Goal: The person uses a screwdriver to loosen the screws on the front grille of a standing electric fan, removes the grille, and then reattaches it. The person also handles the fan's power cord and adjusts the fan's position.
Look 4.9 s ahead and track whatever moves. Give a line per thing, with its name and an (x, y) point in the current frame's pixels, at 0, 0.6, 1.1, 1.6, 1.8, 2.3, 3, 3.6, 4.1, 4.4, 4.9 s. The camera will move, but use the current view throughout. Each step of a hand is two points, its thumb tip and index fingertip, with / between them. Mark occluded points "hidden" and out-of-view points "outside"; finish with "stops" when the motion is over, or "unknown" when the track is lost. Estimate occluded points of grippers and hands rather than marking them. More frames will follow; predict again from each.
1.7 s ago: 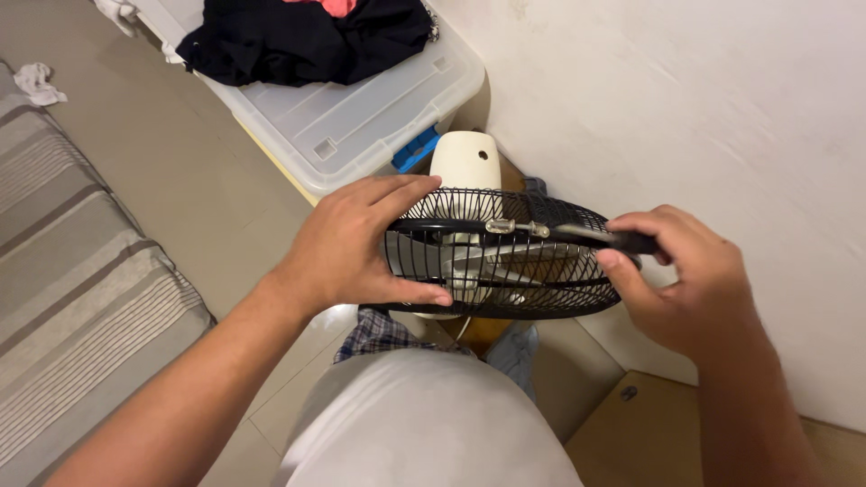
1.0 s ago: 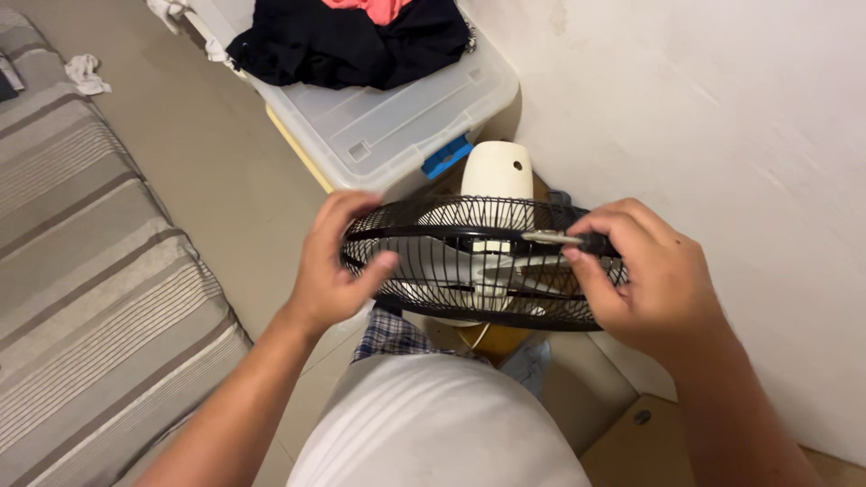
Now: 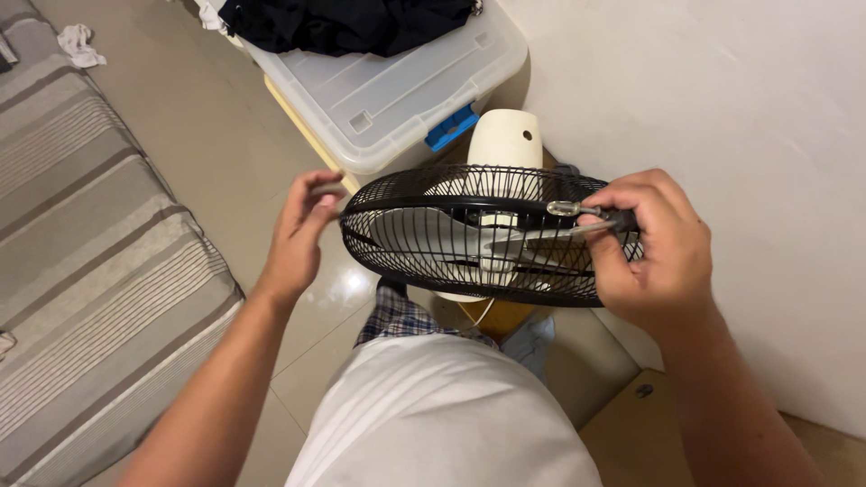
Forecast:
white electric fan with black grille: (492, 226) (489, 219) (488, 221) (524, 233) stops
black-handled screwdriver: (602, 223) (599, 217) (601, 216) (602, 221) (616, 226) (631, 225) (623, 225) (620, 223) (620, 225) (620, 229) (621, 232)
left hand: (327, 202)/(334, 183) (360, 219)/(401, 230) (350, 217)/(379, 222) (562, 283)/(566, 155) (550, 302)/(565, 161) (542, 288)/(551, 167) (542, 289)/(547, 169) (541, 290)/(548, 168) (540, 291)/(547, 173) stops
right hand: (589, 212)/(600, 201) (585, 202)/(597, 194) (594, 214)/(603, 199) (587, 229)/(591, 202) (606, 241)/(605, 194) (637, 237)/(648, 215) (631, 239)/(638, 215) (632, 238)/(630, 216) (631, 243)/(636, 217) (635, 243)/(632, 225) (626, 255)/(633, 218)

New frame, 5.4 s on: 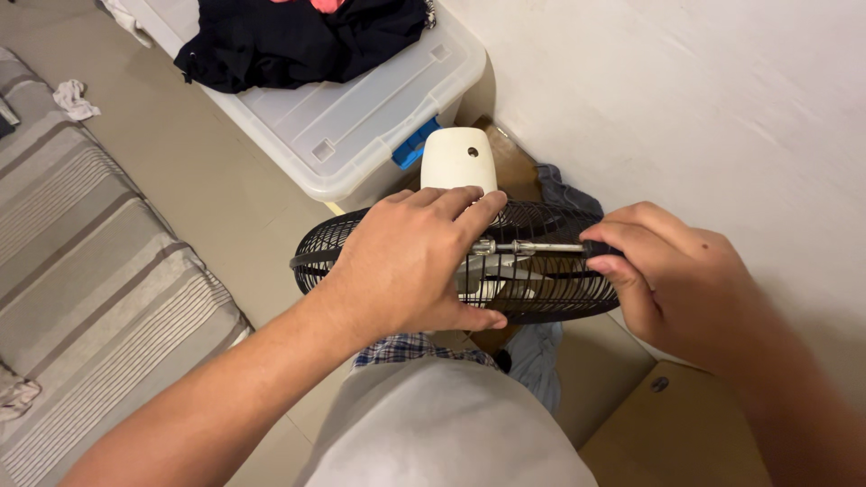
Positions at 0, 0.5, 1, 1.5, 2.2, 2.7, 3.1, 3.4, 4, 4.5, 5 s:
left hand: (494, 326)/(492, 198) (495, 325)/(495, 196) (496, 323)/(493, 194) (495, 326)/(490, 196) (497, 256)/(494, 233) (504, 252)/(504, 230) (509, 255)/(508, 235) (510, 253)/(505, 233) (505, 249)/(497, 231) (495, 253)/(499, 219) (487, 261)/(498, 226)
right hand: (597, 257)/(596, 241) (600, 273)/(597, 240) (597, 269)/(591, 238) (598, 267)/(590, 247) (595, 267)/(599, 234) (598, 251)/(598, 232) (601, 244)/(592, 235) (588, 260)/(590, 230) (587, 255)/(579, 233) (595, 249)/(598, 220) (596, 242)/(589, 223)

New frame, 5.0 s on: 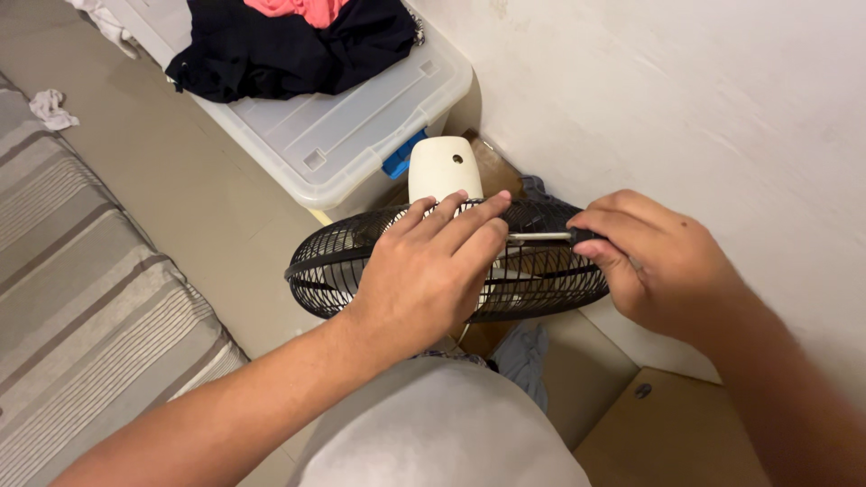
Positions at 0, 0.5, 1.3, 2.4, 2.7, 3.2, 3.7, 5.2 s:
white electric fan with black grille: (453, 250) (456, 249) (455, 250) (457, 252) (457, 250) (455, 248) (457, 244) (470, 233)
black-handled screwdriver: (568, 235) (572, 238) (568, 235) (570, 243) (570, 242) (562, 241) (566, 235) (610, 335)
left hand: (479, 261)/(492, 227) (487, 253)/(494, 218) (476, 259)/(492, 222) (489, 251)/(490, 223) (496, 250)/(490, 225) (476, 259)/(485, 237) (478, 253)/(483, 235) (280, 250)/(271, 230)
right hand: (583, 245)/(576, 227) (583, 262)/(580, 225) (577, 240)/(573, 233) (570, 260)/(552, 218) (589, 257)/(580, 230) (597, 249)/(571, 230) (578, 243)/(564, 238) (582, 302)/(588, 307)

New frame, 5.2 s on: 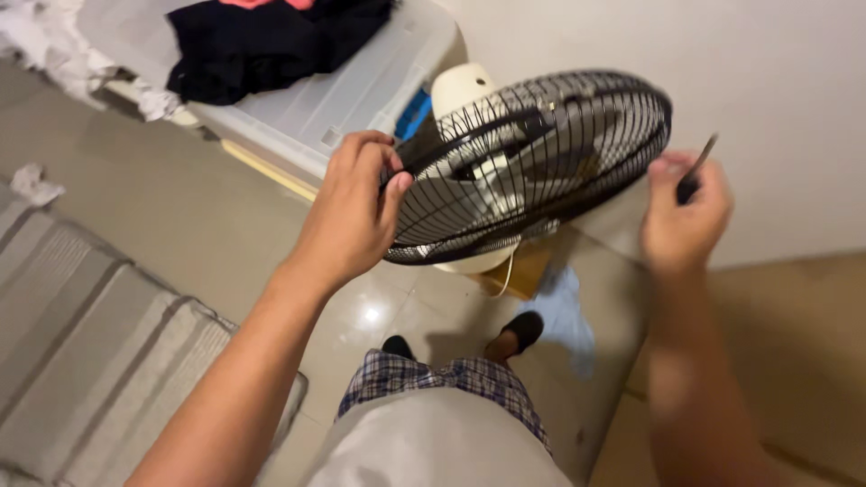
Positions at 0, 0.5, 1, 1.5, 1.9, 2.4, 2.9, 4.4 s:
white electric fan with black grille: (511, 165) (484, 202) stops
black-handled screwdriver: (693, 176) (544, 316) (541, 275) (545, 283) (538, 286) (475, 357) (425, 378) (440, 317)
white power cord: (506, 277) (506, 277) (538, 265) (542, 275) (524, 303) (452, 304) (446, 334) (395, 215)
left hand: (407, 180)/(394, 165) (484, 335)/(485, 331) (513, 322)/(510, 317) (533, 320)/(521, 303) (532, 322)/(524, 320) (452, 319)/(449, 334) (430, 315)/(443, 347) (372, 127)/(377, 136)
right hand: (658, 159)/(663, 163) (530, 311)/(533, 309) (532, 276)/(539, 277) (537, 286)/(544, 287) (530, 283)/(529, 290) (464, 365)/(461, 348) (419, 371)/(413, 375) (421, 301)/(420, 301)

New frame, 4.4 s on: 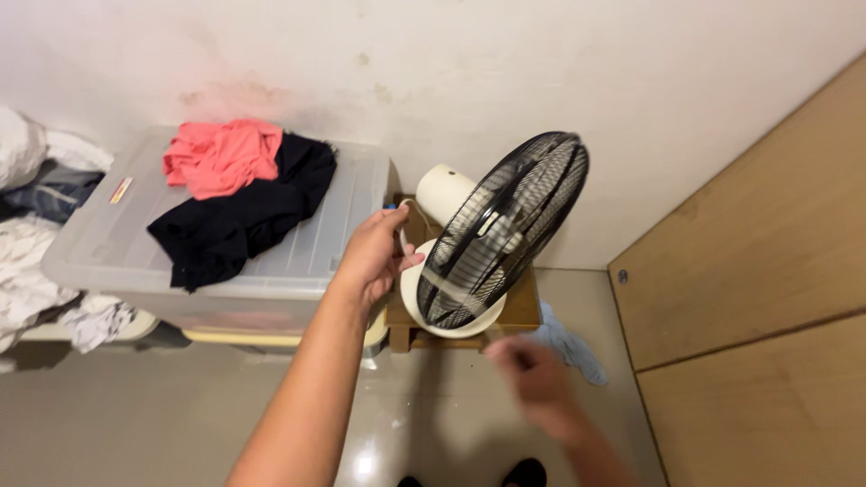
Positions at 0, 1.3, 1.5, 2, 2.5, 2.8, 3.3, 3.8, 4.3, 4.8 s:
black-handled screwdriver: (520, 358) (616, 185) (610, 248) (542, 305) (476, 330) (437, 345) (385, 340) (415, 297) (458, 153) (393, 150)
white power cord: (440, 281) (574, 143) (557, 142) (559, 227) (495, 290) (430, 345) (370, 331) (372, 228) (477, 136) (434, 162)
left hand: (404, 209)/(408, 216) (532, 128)/(528, 141) (508, 100)/(503, 125) (488, 116)/(481, 129) (404, 181)/(404, 188) (392, 325)/(390, 331) (339, 342)/(354, 357) (366, 171)/(364, 187) (493, 102)/(480, 110) (362, 162)/(374, 193)
right hand: (496, 351)/(491, 354) (597, 183)/(601, 201) (594, 244)/(590, 257) (546, 293)/(538, 295) (492, 306)/(488, 314) (436, 323)/(428, 331) (380, 319)/(371, 331) (403, 303)/(393, 310) (454, 168)/(443, 171) (385, 155)/(381, 159)

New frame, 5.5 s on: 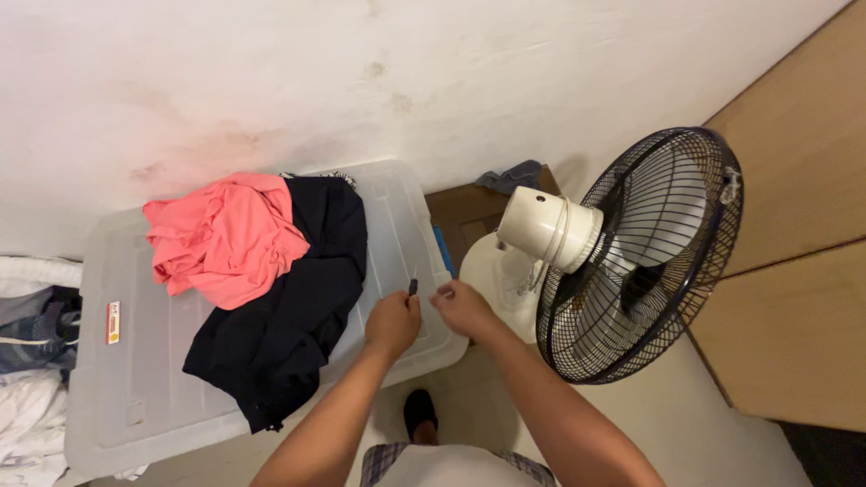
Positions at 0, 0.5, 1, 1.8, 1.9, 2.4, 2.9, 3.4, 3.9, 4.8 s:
white electric fan with black grille: (616, 253) (616, 253) (616, 253) (583, 288) (590, 281) (603, 261) (635, 295) (622, 296) stops
black-handled screwdriver: (411, 289) (429, 288) (497, 292) (423, 299) stops
white power cord: (558, 233) (551, 246) (564, 258) stops
small white fan knob pin: hidden hidden hidden hidden hidden (509, 224) (608, 199) (560, 232) (549, 247) (541, 257)
left hand: (415, 296)/(413, 307) (438, 288)/(426, 294) (512, 286)/(499, 290) (489, 298)/(478, 285) (491, 296)/(483, 282) (497, 286)/(485, 270) (561, 264)/(510, 241) (584, 271)/(525, 235) (583, 274)/(529, 236) (584, 278)/(531, 240)
right hand: (432, 297)/(442, 291) (478, 272)/(483, 266) (778, 234)/(766, 237) (544, 259)/(539, 253) (532, 263)/(527, 258) (533, 245)/(530, 241) (621, 202)/(602, 201) (566, 236)/(556, 235) (557, 254)/(547, 252) (547, 262)/(551, 255)

